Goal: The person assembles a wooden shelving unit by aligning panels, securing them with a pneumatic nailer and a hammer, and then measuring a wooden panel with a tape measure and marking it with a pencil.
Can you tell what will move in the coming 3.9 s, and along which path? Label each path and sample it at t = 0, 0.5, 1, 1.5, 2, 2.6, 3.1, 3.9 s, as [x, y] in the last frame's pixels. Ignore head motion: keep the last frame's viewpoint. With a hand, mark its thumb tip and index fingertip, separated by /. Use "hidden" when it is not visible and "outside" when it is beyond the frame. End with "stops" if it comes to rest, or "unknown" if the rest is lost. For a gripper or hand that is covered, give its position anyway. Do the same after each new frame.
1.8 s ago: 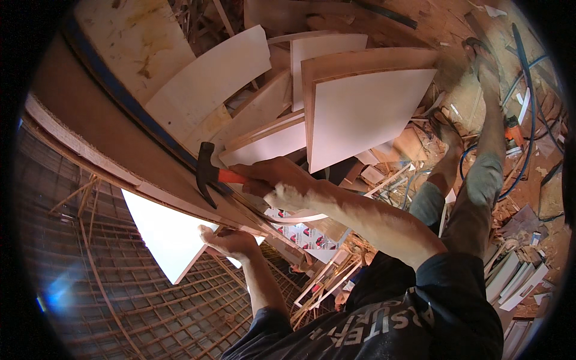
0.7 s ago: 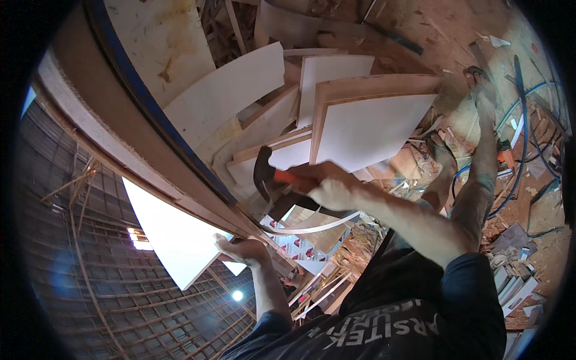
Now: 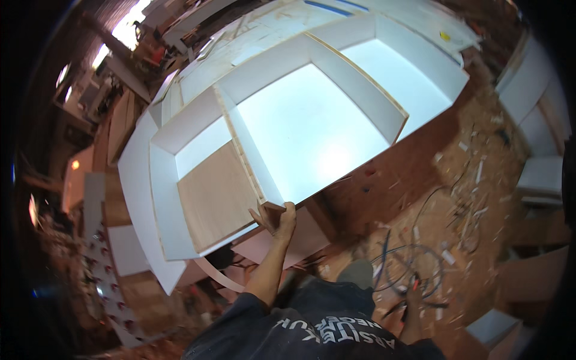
claw hammer with orange handle: [415, 283] [405, 261] [386, 227] [373, 139] [261, 45] [228, 61] [420, 4] [430, 55]
left hand: [287, 205]/[271, 196] [290, 256]/[284, 246] [297, 242]/[296, 237] [251, 140]/[233, 144] [238, 120]/[229, 125] [239, 122]/[232, 126] [234, 108]/[213, 100] [239, 242]/[246, 251]
right hand: [411, 286]/[415, 285] [386, 289]/[390, 288] [386, 247]/[387, 246] [393, 163]/[384, 149] [276, 43]/[270, 44] [238, 54]/[235, 56] [428, 14]/[429, 13] [438, 59]/[440, 57]

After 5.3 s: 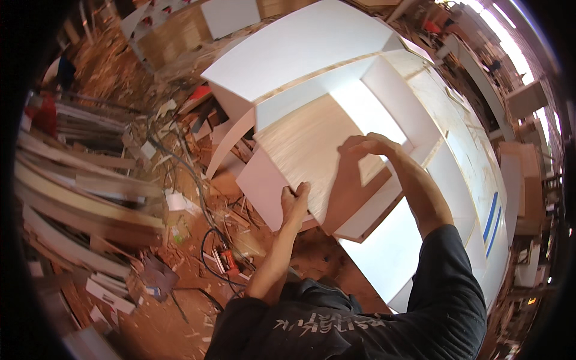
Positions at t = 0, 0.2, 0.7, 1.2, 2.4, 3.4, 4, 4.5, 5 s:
small plywood panel: [317, 155] [316, 158] [305, 179] [283, 197] [230, 226] [469, 332] [452, 324] stops
left hand: [307, 182]/[300, 188] [304, 187]/[294, 194] [278, 208]/[272, 203] [255, 228]/[256, 222] [164, 293]/[157, 272] [440, 337]/[438, 324] outside outside outside
right hand: [351, 151]/[345, 147] [356, 162]/[368, 143] [397, 184]/[404, 171] [397, 184]/[404, 172] [416, 174]/[427, 166] [451, 349]/[452, 343] [433, 332]/[425, 330] outside outside

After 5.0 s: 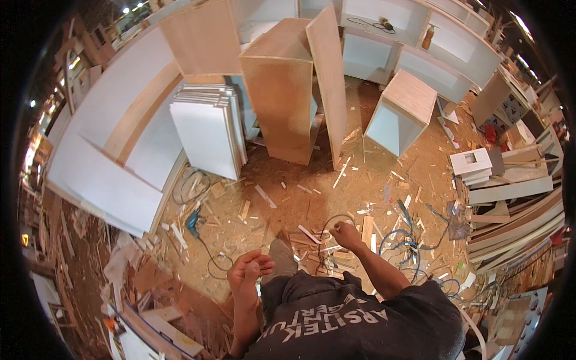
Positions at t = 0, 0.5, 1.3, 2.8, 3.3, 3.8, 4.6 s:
large plywood sheet with yellow sticker: [329, 81] [329, 81] [371, 64] [312, 46] [373, 161] outside hidden
left hand: [252, 263]/[257, 253] [245, 139]/[249, 140] [365, 235]/[369, 238] [389, 124]/[373, 142] [507, 240]/[481, 254] [495, 345]/outside outside
right hand: [331, 231]/[337, 229] [332, 47]/[331, 41] [353, 33]/[350, 26] outside [368, 29]/[340, 31] unknown

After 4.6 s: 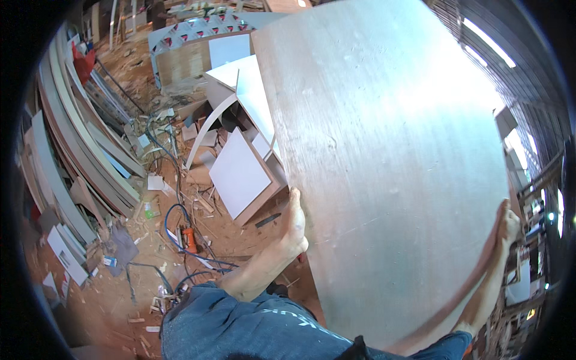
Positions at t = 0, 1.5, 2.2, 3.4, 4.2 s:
large plywood sheet with yellow sticker: [387, 166] [377, 201] [402, 237] [411, 240] [412, 237]
left hand: [294, 187]/[313, 191] [361, 245]/[340, 243] [389, 305]/[379, 293] [388, 308]/[369, 302] [382, 307]/[370, 302]
right hand: [508, 200]/[503, 222] [448, 226]/[453, 225] [441, 255]/[438, 254] [436, 207]/[433, 210] [435, 217]/[433, 212]

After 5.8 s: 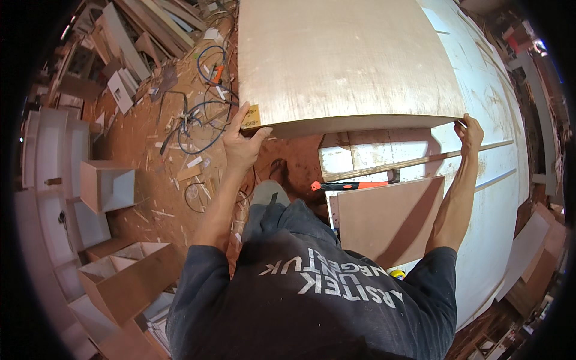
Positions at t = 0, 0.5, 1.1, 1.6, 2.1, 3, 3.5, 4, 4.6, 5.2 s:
small plywood panel: [389, 220] [389, 220] [389, 220] [389, 220] [389, 220] [389, 220] [390, 222] [409, 255] [436, 295] [437, 296]
large plywood sheet with yellow sticker: [342, 58] [335, 54] [336, 45] [336, 46] [337, 45] [343, 42] stops
yellow tape measure: [397, 274] [397, 274] [397, 274] [397, 274] [397, 274] [397, 274] [397, 274] [397, 274] [397, 274] [357, 264]
left hand: [267, 130]/[246, 104] [250, 111]/[260, 109] [250, 108]/[260, 107] [269, 126]/[249, 101] [268, 123]/[249, 102] [291, 187]/[289, 172] [323, 185]/[326, 157] [323, 174]/[316, 153] [285, 215]/[275, 196] [310, 236]/[321, 231]
right hand: [465, 114]/[461, 116] [467, 112]/[464, 114] [466, 110]/[463, 110] [466, 109]/[463, 111] [466, 109]/[463, 111] [461, 161]/[469, 163] [370, 265]/[372, 274] [399, 293]/[396, 282] [404, 290]/[411, 300] [346, 266]/[364, 258]

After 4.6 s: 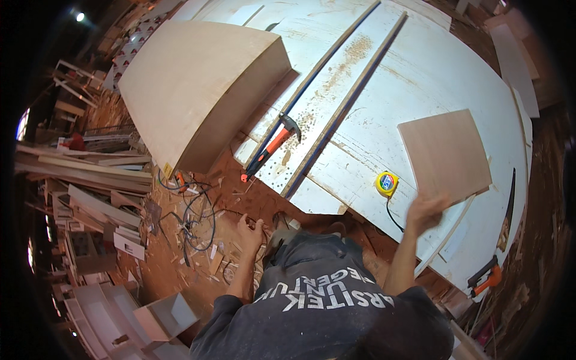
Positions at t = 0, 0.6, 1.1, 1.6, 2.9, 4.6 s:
small plywood panel: [445, 157] [430, 153] [430, 153] [430, 153] [430, 153] hidden
yellow tape measure: [386, 184] [307, 199] [226, 229] [174, 223] [166, 201] [169, 202]
left hand: [261, 221]/[246, 214] [258, 210]/[276, 205] [231, 225]/[234, 223] [177, 218]/[177, 217] [174, 190]/[174, 198] [175, 192]/[176, 200]
right hand: [418, 188]/[437, 190] [302, 209]/[308, 189] [232, 223]/[231, 213] [305, 39]/[306, 39] [300, 61]/[306, 58] unknown

